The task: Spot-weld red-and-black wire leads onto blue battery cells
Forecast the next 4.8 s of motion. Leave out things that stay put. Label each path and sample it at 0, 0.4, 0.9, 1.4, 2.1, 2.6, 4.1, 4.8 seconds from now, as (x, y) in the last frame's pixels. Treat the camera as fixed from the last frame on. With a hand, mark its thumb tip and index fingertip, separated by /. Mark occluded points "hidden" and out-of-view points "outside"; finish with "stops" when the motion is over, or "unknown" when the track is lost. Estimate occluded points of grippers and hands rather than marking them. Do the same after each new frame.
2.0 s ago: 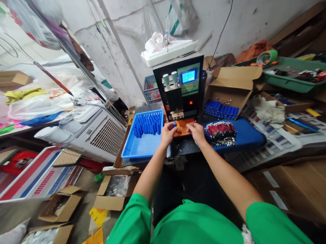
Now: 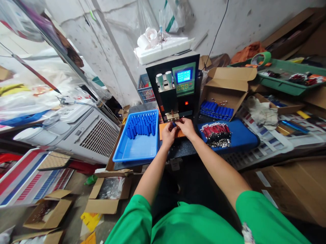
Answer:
blue battery cell: (173, 125) (173, 125) (175, 124) (175, 126) (175, 126) (177, 130) (174, 125) (174, 125)
red-and-black wire lead: (176, 122) (177, 123) (180, 126) (181, 127) (177, 130) (184, 128) (176, 123) (176, 122)
left hand: (177, 127)/(177, 124) (177, 127)/(177, 126) (175, 127)/(173, 124) (176, 134)/(176, 134) (175, 132)/(176, 133) (179, 133)/(178, 124) (176, 127)/(176, 123) (176, 127)/(175, 123)
right hand: (175, 121)/(175, 123) (177, 123)/(178, 125) (179, 124)/(182, 128) (180, 123)/(183, 127) (178, 129)/(179, 130) (182, 122)/(185, 126) (177, 120)/(177, 124) (176, 121)/(177, 124)

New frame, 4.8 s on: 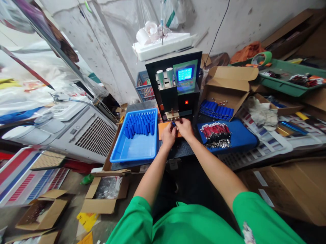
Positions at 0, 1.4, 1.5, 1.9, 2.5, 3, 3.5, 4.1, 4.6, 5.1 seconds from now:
blue battery cell: (173, 125) (175, 126) (175, 126) (176, 127) (178, 125) (216, 107) (212, 106) hidden hidden hidden
red-and-black wire lead: hidden hidden hidden hidden hidden hidden hidden hidden (224, 120) (226, 114)
right hand: (176, 121)/(176, 123) (182, 123)/(182, 124) (182, 125)/(182, 123) (178, 126)/(179, 124) (180, 124)/(179, 128) (217, 109)/(216, 111) (215, 102)/(214, 104) (222, 106)/(221, 107) (223, 118)/(224, 122) (226, 109)/(226, 110)

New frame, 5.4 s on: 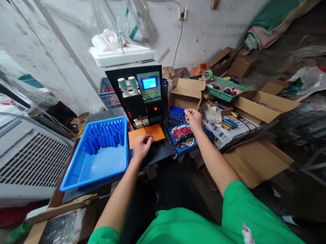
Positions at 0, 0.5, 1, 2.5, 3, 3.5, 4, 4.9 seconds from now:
red-and-black wire lead: (186, 113) (157, 138) (145, 142) (154, 135) (149, 131) (148, 130) (148, 131) (151, 133)
left hand: (151, 137)/(150, 136) (157, 143)/(156, 141) (147, 143)/(147, 146) unknown
right hand: (184, 110)/(186, 112) (154, 128)/(156, 131) (144, 141)/(147, 143) (153, 131)/(154, 134) (148, 129)/(149, 131) (146, 130)/(147, 132) (146, 130)/(147, 132) (149, 132)/(153, 136)

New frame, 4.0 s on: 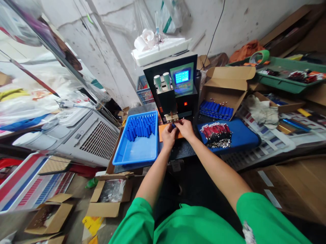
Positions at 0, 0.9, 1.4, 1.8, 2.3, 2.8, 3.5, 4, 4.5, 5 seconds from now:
red-and-black wire lead: (176, 123) (180, 125) (181, 127) (177, 130) (182, 129) (182, 127) (177, 124) stops
blue battery cell: (173, 125) (174, 126) (175, 127) (175, 126) (177, 131) (173, 128) stops
left hand: (177, 127)/(176, 123) (178, 127)/(176, 124) (177, 137)/(177, 137) (176, 133)/(176, 134) (178, 134)/(179, 126) (177, 128)/(176, 130) (176, 128)/(177, 126) stops
right hand: (175, 122)/(175, 124) (178, 124)/(182, 128) (179, 123)/(182, 127) (176, 130)/(178, 131) (181, 126)/(183, 129) (179, 124)/(183, 127) (176, 121)/(178, 125) unknown

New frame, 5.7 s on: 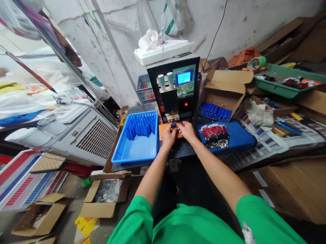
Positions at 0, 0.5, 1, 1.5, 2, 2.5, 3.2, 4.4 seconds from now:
blue battery cell: (174, 125) (176, 128) (216, 109) (216, 109) hidden hidden hidden hidden
red-and-black wire lead: hidden hidden hidden hidden hidden hidden (211, 121) (184, 131)
left hand: (176, 128)/(176, 126) (177, 129)/(177, 124) (178, 128)/(176, 126) (178, 129)/(177, 127) (179, 128)/(178, 128) (178, 128)/(177, 128) (179, 129)/(178, 129) (183, 134)/(182, 135)
right hand: (176, 122)/(177, 126) (177, 125)/(177, 129) (219, 109)/(217, 113) (216, 105)/(217, 108) (222, 110)/(223, 114) (219, 119)/(219, 121) (211, 120)/(212, 117) (184, 124)/(185, 128)

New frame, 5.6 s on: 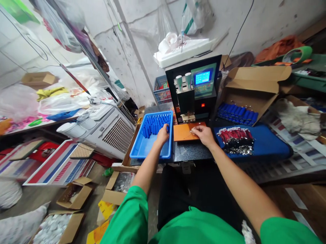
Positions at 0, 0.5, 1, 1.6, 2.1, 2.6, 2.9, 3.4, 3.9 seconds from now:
red-and-black wire lead: (193, 131) (196, 130) (199, 128) (194, 122) (192, 122) (192, 122) (192, 122) (192, 122) (196, 125)
blue battery cell: (167, 128) (164, 129) (189, 125) stops
left hand: (168, 134)/(170, 126) (168, 129)/(166, 128) (191, 127)/(190, 126) stops
right hand: (191, 129)/(193, 130) (194, 126)/(195, 128) (198, 125)/(198, 127) (193, 120)/(193, 122) (191, 120)/(191, 123) (192, 120)/(191, 123) (192, 120)/(192, 124) (191, 120)/(191, 123) (195, 123)/(198, 127)

